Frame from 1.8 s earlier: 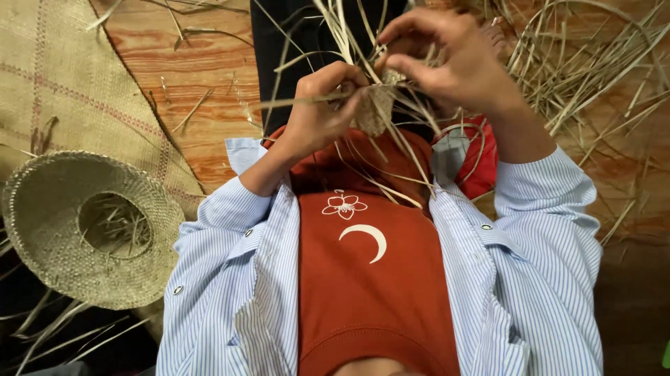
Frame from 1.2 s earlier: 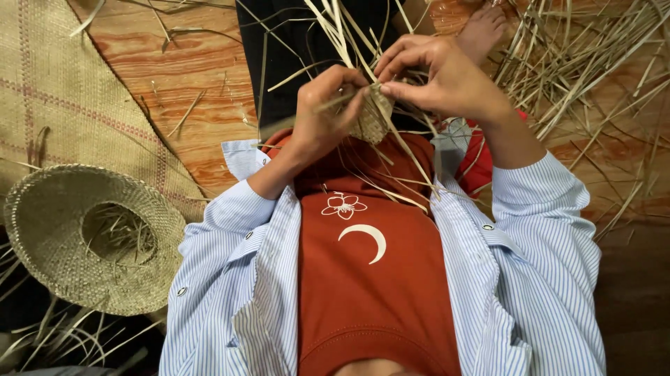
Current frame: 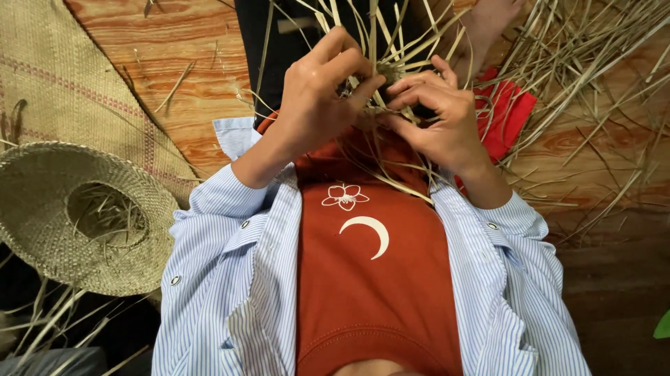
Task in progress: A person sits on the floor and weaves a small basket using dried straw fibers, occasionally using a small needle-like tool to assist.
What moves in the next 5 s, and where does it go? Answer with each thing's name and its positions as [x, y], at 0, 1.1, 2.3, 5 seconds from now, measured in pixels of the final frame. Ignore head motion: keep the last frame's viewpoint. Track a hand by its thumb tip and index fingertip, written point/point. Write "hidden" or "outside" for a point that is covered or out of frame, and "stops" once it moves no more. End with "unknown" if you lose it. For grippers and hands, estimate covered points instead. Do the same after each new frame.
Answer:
small partly woven straw basket: [379, 92] [378, 44] outside hidden
left hand: [377, 80]/[364, 81] [322, 91]/[324, 63] [238, 105]/[223, 99] [232, 75]/[218, 63]
right hand: [384, 119]/[392, 115] [476, 65]/[484, 73] outside unknown

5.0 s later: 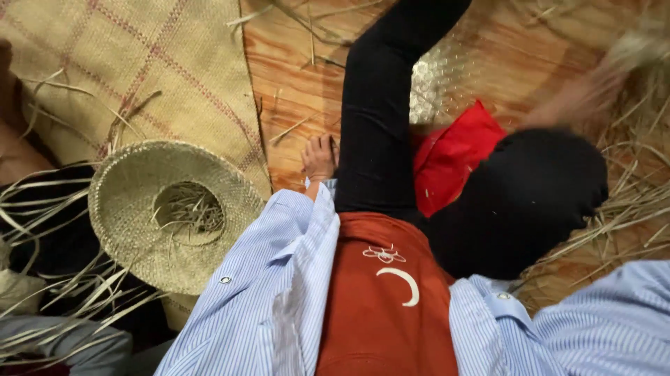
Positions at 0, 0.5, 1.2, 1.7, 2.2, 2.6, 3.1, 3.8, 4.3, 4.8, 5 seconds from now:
small partly woven straw basket: hidden hidden outside [590, 102] [482, 57] [408, 36] [410, 53] [519, 118] [501, 127] [503, 128] [506, 134]
left hand: [336, 146]/[330, 134] [338, 145]/[332, 137] [327, 126]/[320, 119] [474, 118]/[477, 102] [458, 51]/[460, 26] [382, 60]/[392, 73] [384, 53]/[403, 62] [494, 130]/[502, 89] [484, 138]/[494, 100] [473, 142]/[491, 102] [488, 146]/[485, 111]

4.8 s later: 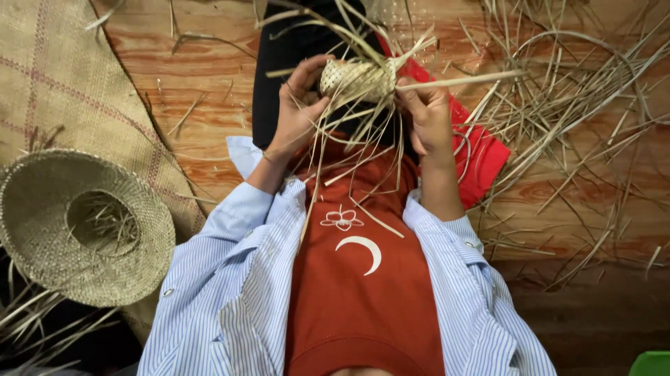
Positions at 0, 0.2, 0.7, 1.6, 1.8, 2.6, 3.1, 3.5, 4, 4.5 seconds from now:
small partly woven straw basket: [358, 80] [360, 86] [354, 102] [362, 96] [363, 95] [368, 118] [358, 120] [363, 104] [356, 106] [382, 75]
left hand: [334, 104]/[328, 60] [347, 105]/[330, 69] [372, 168]/[382, 144] [379, 121]/[385, 111] [379, 123]/[388, 111] [362, 112]/[372, 95] [361, 102]/[360, 98] [362, 126]/[352, 107] [341, 91]/[333, 88] [245, 143]/[304, 147]
right hand: [402, 90]/[397, 86] [396, 87]/[393, 91] [383, 91]/[384, 91] [393, 95]/[386, 76] [397, 86]/[386, 68] [384, 106]/[388, 85] [378, 107]/[372, 106] [388, 98]/[378, 93] [387, 98]/[377, 87] [419, 70]/[417, 65]

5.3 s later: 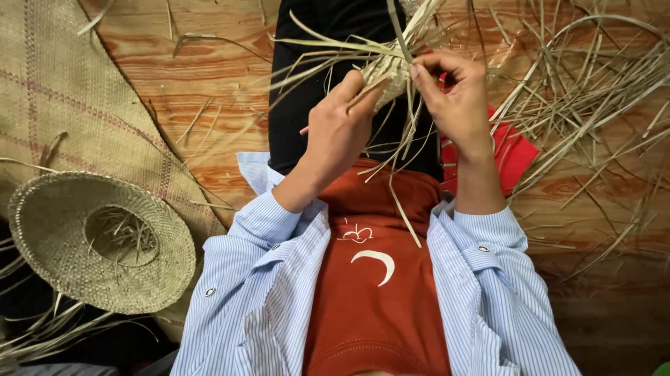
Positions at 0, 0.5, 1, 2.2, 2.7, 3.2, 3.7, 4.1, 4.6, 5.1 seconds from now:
small partly woven straw basket: [385, 75] [392, 75] [376, 62] [396, 70] [373, 71] [370, 69] [369, 72] [366, 70] stops
left hand: [368, 99]/[387, 78] [373, 102]/[392, 76] [374, 99]/[387, 77] [408, 67]/[410, 46] [396, 101]/[385, 99] [377, 95]/[378, 95] [374, 93]/[366, 105] [381, 88]/[371, 99] [372, 93]/[375, 90] [379, 101]/[361, 73]
right hand: [413, 70]/[410, 67] [417, 76]/[413, 76] [412, 67]/[411, 62] [404, 91]/[417, 60] [406, 92]/[411, 70] [403, 94]/[407, 71] [403, 96]/[402, 72] [399, 94]/[398, 70] [400, 76]/[391, 71] [398, 84]/[394, 65]

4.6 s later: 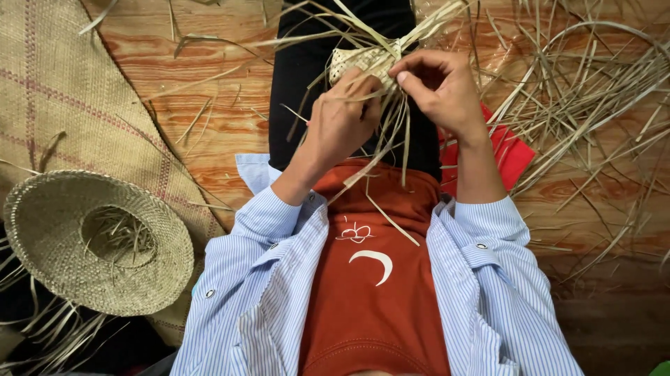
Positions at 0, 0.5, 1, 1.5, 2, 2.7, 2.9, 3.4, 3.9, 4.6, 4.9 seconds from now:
small partly woven straw basket: [364, 68] [364, 70] [367, 71] [372, 69] [373, 68] [374, 66] [377, 66] [381, 67] [375, 67] [370, 61] [369, 62]
left hand: [373, 94]/[376, 90] [380, 102]/[362, 74] [376, 108]/[378, 93] [367, 106]/[375, 96] [375, 105]/[376, 98] [379, 100]/[382, 94] [381, 97]/[383, 95] [384, 96]/[386, 90] [381, 92]/[384, 88] [379, 89]/[380, 84] [377, 88]/[379, 80]
right hand: [400, 77]/[392, 73] [398, 86]/[395, 67] [397, 77]/[406, 65] [401, 80]/[413, 70] [405, 80]/[417, 70] [404, 82]/[416, 69] [409, 78]/[416, 65] outside/[518, 19] [432, 76]/[432, 71] [463, 35]/[450, 25] [423, 55]/[419, 50]

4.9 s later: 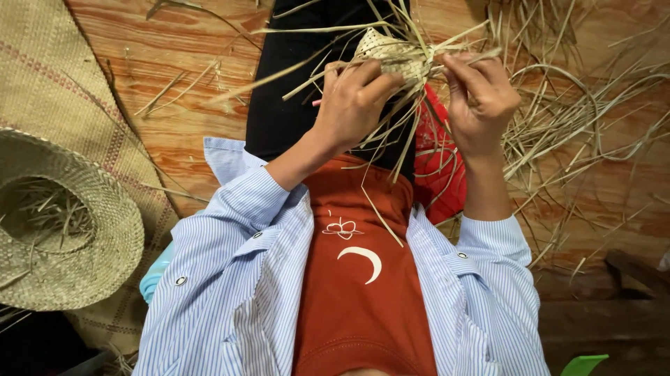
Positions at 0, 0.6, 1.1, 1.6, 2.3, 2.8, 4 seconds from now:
small partly woven straw basket: [394, 57] [395, 59] [397, 60] [405, 66] [403, 72] stops
left hand: [396, 85]/[400, 78] [393, 88]/[399, 82] [390, 90]/[402, 83] [397, 86]/[401, 48] stops
right hand: [447, 63]/[445, 57] [437, 68]/[442, 61] [435, 73]/[441, 67] [436, 84]/[451, 70] [422, 93]/[440, 85] [437, 90]/[450, 81] [426, 98]/[434, 96]

